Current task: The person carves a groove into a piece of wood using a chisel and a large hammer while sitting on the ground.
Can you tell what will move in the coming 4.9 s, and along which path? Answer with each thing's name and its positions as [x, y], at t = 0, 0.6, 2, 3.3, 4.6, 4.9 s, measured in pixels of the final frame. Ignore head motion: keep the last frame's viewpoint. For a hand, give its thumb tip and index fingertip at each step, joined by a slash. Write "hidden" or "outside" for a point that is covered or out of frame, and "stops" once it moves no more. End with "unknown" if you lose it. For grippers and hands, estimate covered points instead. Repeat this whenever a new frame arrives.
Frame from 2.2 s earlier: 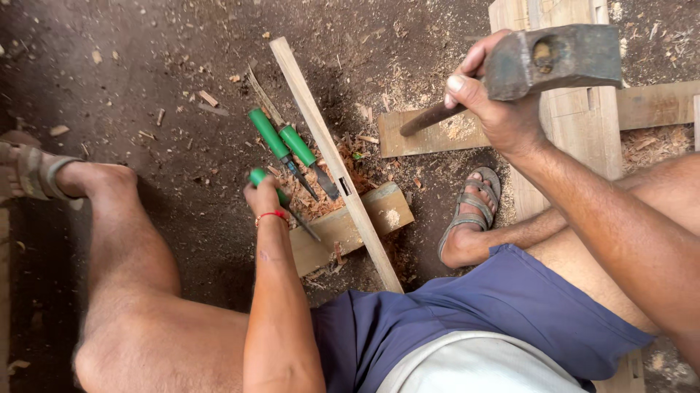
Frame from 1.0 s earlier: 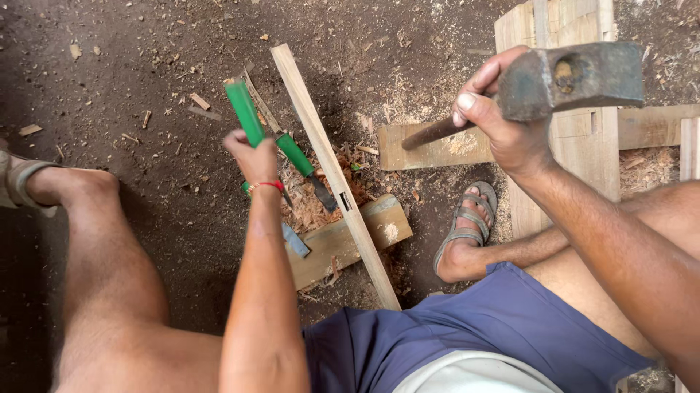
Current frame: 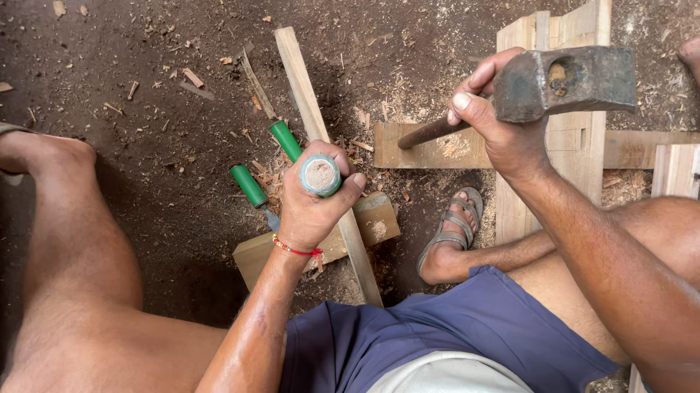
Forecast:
large iron adze hammer with dark handle: [545, 84] [521, 94] [417, 193] [499, 143] [540, 54] [532, 58]
long green-handled narrow chisel: [322, 178] [333, 183] [351, 214] [304, 201] [299, 175] [304, 180]
left hand: [362, 179]/[344, 176] [363, 189]/[350, 184] [370, 225]/[376, 201] [335, 210]/[321, 196] [326, 189]/[316, 177] [330, 196]/[320, 184]
right hand: [459, 96]/[480, 81] [431, 112]/[448, 96] [395, 196]/[399, 191] [435, 143]/[437, 147] [460, 69]/[470, 56] [454, 71]/[460, 62]

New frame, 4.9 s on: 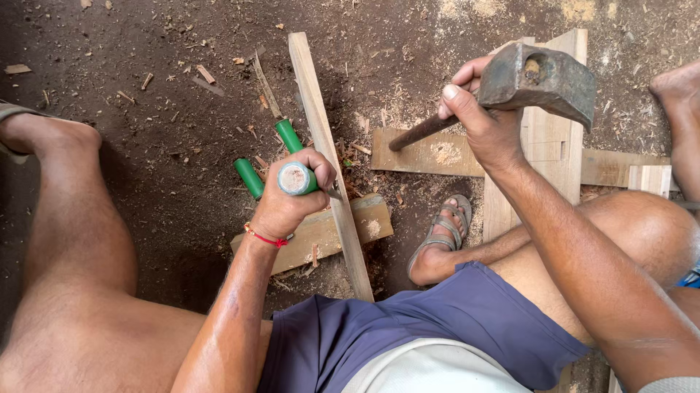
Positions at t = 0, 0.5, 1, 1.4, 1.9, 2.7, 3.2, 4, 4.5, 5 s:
large iron adze hammer with dark handle: [523, 81] [457, 224] [406, 203] [488, 170] [507, 116] [490, 123] [478, 137] [428, 203] [511, 125] [501, 127]
long green-handled narrow chisel: [304, 181] [346, 210] [353, 197] [359, 188] [311, 160] [295, 184] [323, 201] [352, 238] [314, 164] [340, 176]
left hand: [328, 198]/[320, 186] [369, 218]/[368, 202] [373, 212]/[370, 195] [375, 195]/[370, 182] [351, 164]/[321, 142] [317, 203]/[306, 184] [345, 215]/[341, 199] [369, 242]/[371, 234] [341, 181]/[335, 166] [350, 193]/[357, 183]
right hand: [451, 88]/[457, 80] [393, 201]/[406, 177] [375, 202]/[397, 185] [405, 165]/[425, 164] [430, 123]/[449, 121] [415, 132]/[432, 131] [395, 149]/[414, 143] [391, 214]/[413, 193] [427, 162]/[443, 145] [424, 169]/[436, 147]

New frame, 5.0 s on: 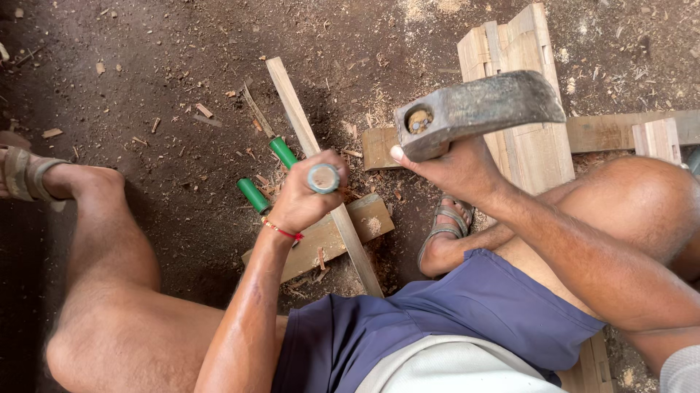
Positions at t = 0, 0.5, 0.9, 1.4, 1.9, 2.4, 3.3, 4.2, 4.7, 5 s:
large iron adze hammer with dark handle: [465, 111] [422, 172] [429, 165] [444, 108] [444, 91] [450, 95] [457, 110] [455, 109] stops
long green-handled narrow chisel: [325, 180] [343, 177] [342, 190] [307, 159] [306, 132] [298, 127] [326, 195] [295, 163] [291, 163] [308, 144]
left hand: [337, 195]/[341, 185] [356, 194]/[364, 162] [357, 203]/[350, 176] [331, 156]/[325, 148] [315, 112]/[294, 111] [317, 108]/[299, 104] [331, 196]/[324, 193] [304, 140]/[295, 141] [298, 148]/[289, 140] [331, 135]/[319, 134]
right hand: [399, 162]/[408, 140] [388, 201]/[391, 171] [374, 172]/[386, 164] [389, 107]/[395, 111] [393, 92]/[398, 100] [403, 91]/[407, 96] [408, 100]/[413, 106] stops

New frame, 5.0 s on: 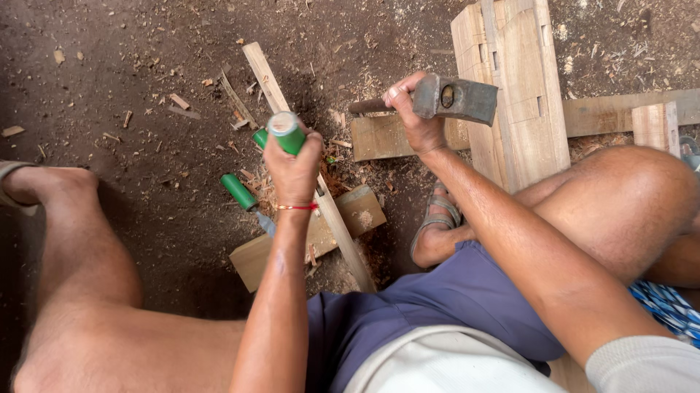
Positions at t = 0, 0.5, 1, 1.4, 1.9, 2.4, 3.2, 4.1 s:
large iron adze hammer with dark handle: [444, 97] [436, 95] [434, 93] [435, 88] [432, 98] [423, 103] [421, 97] [442, 76]
long green-handled narrow chisel: [293, 144] [342, 246] [304, 152] [325, 214] [356, 239] [353, 252] [358, 218] [290, 163]
left hand: [316, 134]/[304, 133] [358, 244]/[352, 237] [324, 157]/[319, 147] [342, 220]/[339, 208] [360, 259]/[378, 229] [348, 267]/[368, 250] [368, 228]/[380, 221] [312, 180]/[307, 165]
right hand: [394, 90]/[400, 97] [385, 91]/[390, 99] [384, 93]/[390, 97] [387, 84]/[391, 90] [376, 94]/[385, 101] [369, 95]/[380, 102] [366, 101]/[378, 106] [396, 73]/[398, 79]

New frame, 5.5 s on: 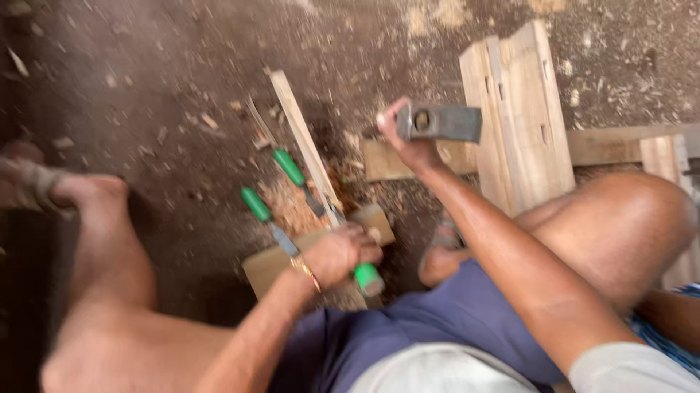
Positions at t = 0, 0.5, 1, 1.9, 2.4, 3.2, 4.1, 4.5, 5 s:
large iron adze hammer with dark handle: [432, 121] [440, 106] [451, 101] [447, 105] [378, 161] [473, 137] [476, 132] [457, 145] [381, 100]
long green-handled narrow chisel: [355, 257] [332, 218] [287, 191] [287, 192] [328, 198] [293, 130] [261, 156] [263, 178] [263, 178]
left hand: [364, 262]/[382, 257] [348, 221]/[347, 209] [315, 205]/[297, 183] [315, 201]/[299, 187] [347, 198]/[344, 181] [296, 94]/[289, 103] [289, 150]/[258, 145] [298, 180]/[295, 179] [366, 204]/[346, 167]
right hand: [387, 111]/[391, 120] [384, 105]/[395, 112] [400, 95]/[405, 101] [392, 99]/[397, 107] [371, 169]/[362, 153] [441, 157]/[439, 153] [442, 149]/[429, 140] [448, 151]/[426, 134] [425, 176]/[414, 154]

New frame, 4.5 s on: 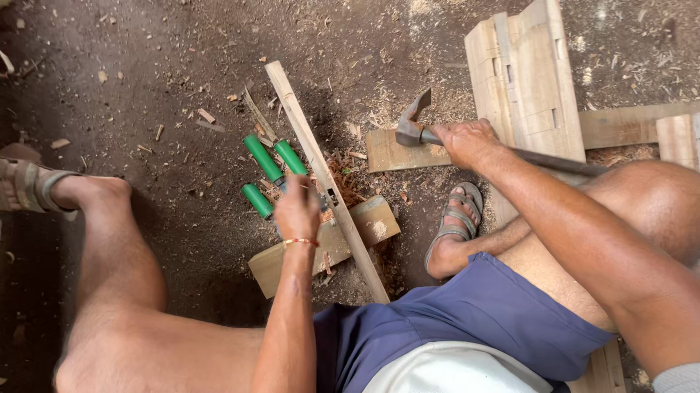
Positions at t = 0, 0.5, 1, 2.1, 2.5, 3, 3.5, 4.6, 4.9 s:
large iron adze hammer with dark handle: [465, 143] [385, 83] stops
long narrow wooden beam with mortise slot: [328, 186] [328, 186] [328, 186] [328, 186] [328, 186] [328, 186] [328, 186] [342, 181] [370, 171]
left hand: [308, 182]/[305, 181] [376, 204]/[355, 167] [168, 216]/[145, 197] [260, 304]/[250, 286] [285, 298]/[277, 281] [249, 296]/[237, 281] [268, 337]/[264, 322] [319, 290]/[322, 281] [322, 296]/[325, 288]
right hand: [457, 147]/[434, 131] [435, 174]/[422, 152] [435, 130]/[430, 106] [318, 270]/[318, 268] [333, 243]/[333, 245] [330, 259]/[333, 254] [354, 228]/[352, 230] [370, 248]/[357, 263] [367, 263]/[386, 251]

